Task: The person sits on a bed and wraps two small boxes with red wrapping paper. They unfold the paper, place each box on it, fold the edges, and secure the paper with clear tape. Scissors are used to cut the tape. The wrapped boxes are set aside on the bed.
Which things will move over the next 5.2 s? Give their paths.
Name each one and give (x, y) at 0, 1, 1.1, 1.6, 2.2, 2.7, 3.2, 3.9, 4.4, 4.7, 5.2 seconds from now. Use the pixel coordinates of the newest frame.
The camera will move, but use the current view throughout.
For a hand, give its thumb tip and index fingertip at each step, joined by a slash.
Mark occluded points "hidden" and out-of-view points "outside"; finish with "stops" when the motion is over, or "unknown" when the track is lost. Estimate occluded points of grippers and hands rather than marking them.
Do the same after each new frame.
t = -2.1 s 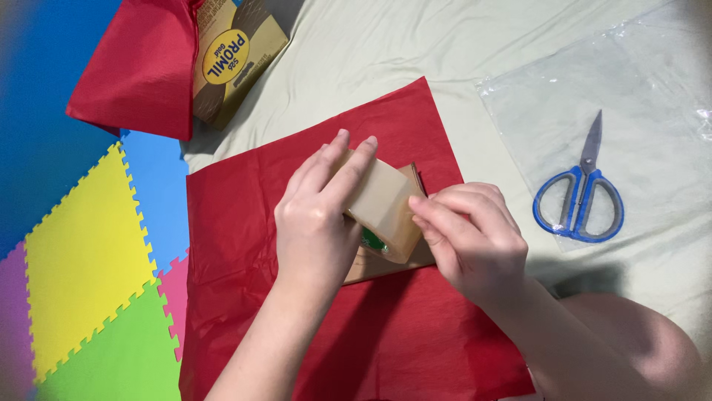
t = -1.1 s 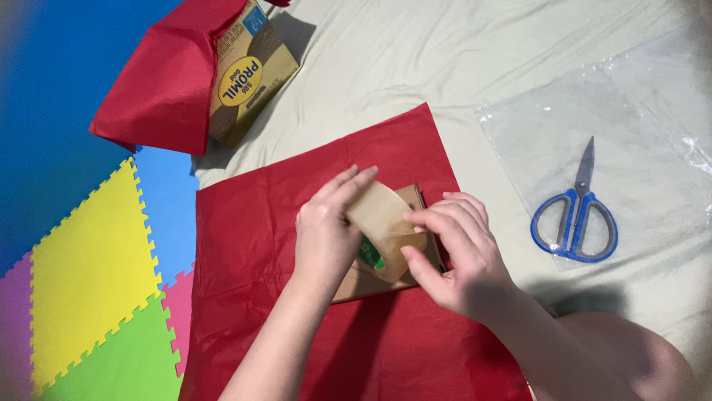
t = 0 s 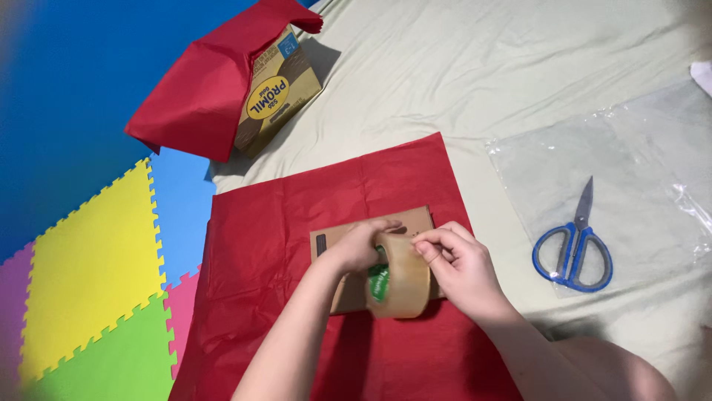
roll of clear packing tape: (398, 276) (390, 297) (378, 291) (339, 312) (323, 311) (326, 312) (329, 310) (315, 316) (318, 318) (317, 317) (318, 312)
blue-handled scissors: (576, 242) (576, 242) (576, 242) (590, 260) (564, 245) (544, 252) (531, 257) (446, 288) (318, 366) (285, 361) (264, 352)
left hand: (381, 257)/(400, 224) (420, 273)/(424, 249) (406, 262)/(410, 237) (374, 282)/(382, 242) (362, 278)/(369, 234) (368, 280)/(377, 237) (371, 286)/(380, 242) (364, 291)/(375, 244) (365, 291)/(376, 245) (366, 291)/(377, 245) (364, 284)/(375, 238)
right hand: (420, 248)/(416, 245) (434, 230)/(438, 211) (472, 216)/(472, 198) (577, 270)/(621, 259) (581, 273)/(611, 265) (565, 251)/(599, 235) (559, 263)/(591, 242) (503, 287)/(535, 226) (474, 358)/(460, 271) (460, 340)/(447, 268) (460, 317)/(446, 261)

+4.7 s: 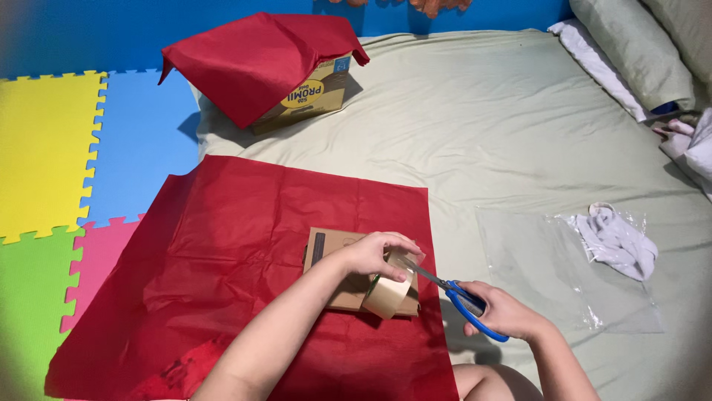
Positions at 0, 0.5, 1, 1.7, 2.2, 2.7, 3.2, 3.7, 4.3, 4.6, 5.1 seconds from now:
roll of clear packing tape: (387, 286) (389, 283) (389, 283) (392, 281) (399, 280) (466, 264) (499, 285) (506, 283) stops
blue-handled scissors: (456, 293) (453, 282) (446, 277) (495, 281) (488, 294) stops
sheet of red wrapping paper: (278, 278) (278, 278) (278, 278) (278, 278) (278, 278) (278, 278) (278, 278) (278, 278) (278, 278) (299, 262) (303, 246)
strip of clear tape: hidden hidden hidden hidden hidden (380, 233) (381, 256) (392, 279) (427, 306) (424, 319) (472, 272)
left hand: (405, 283)/(420, 253) (405, 278)/(421, 248) (407, 278)/(422, 250) (409, 275)/(423, 228) (412, 274)/(418, 218) (389, 268)/(376, 221) (369, 286)/(365, 233) (365, 296)/(387, 248) (276, 390)/(284, 377) (278, 363)/(276, 362) (294, 270)/(294, 267)
right hand: (460, 337)/(452, 288) (462, 322)/(451, 283) (459, 310)/(445, 282) (492, 296)/(504, 287) (422, 305)/(423, 291) (465, 293)/(473, 276) (478, 300)/(488, 275) (412, 279)/(421, 265) (441, 398)/(424, 361) (438, 392)/(432, 369) (445, 355)/(448, 310)

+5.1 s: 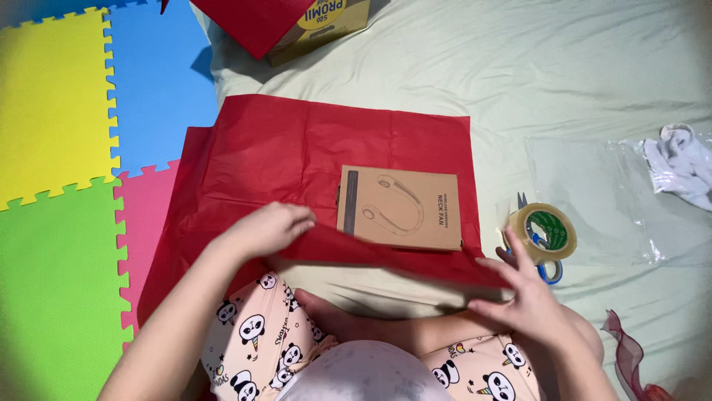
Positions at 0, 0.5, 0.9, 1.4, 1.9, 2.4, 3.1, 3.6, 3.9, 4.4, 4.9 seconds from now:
sheet of red wrapping paper: (320, 200) (326, 194) (326, 192) (331, 192) (328, 196) (333, 195) stops
strip of clear tape: (506, 221) (493, 199) (489, 197) (489, 203) (489, 203) (493, 203) (493, 201) (493, 199) (489, 172) (401, 204) (404, 209)
left hand: (312, 227)/(312, 224) (319, 196)/(316, 191) (303, 205)/(309, 202) (308, 190)/(321, 172) (414, 256)/(404, 224) (412, 261)/(404, 225) (413, 263)/(406, 226) (413, 263)/(405, 225) (414, 264)/(406, 225) stops
right hand: (474, 307)/(478, 261) (481, 224)/(489, 218) (477, 221)/(491, 225) (478, 229)/(497, 238) (478, 229)/(495, 236) (480, 230)/(497, 238) (480, 230)/(496, 237) (480, 228)/(494, 230) (488, 196)/(506, 178) (415, 206)/(418, 191) (416, 208)/(422, 194)

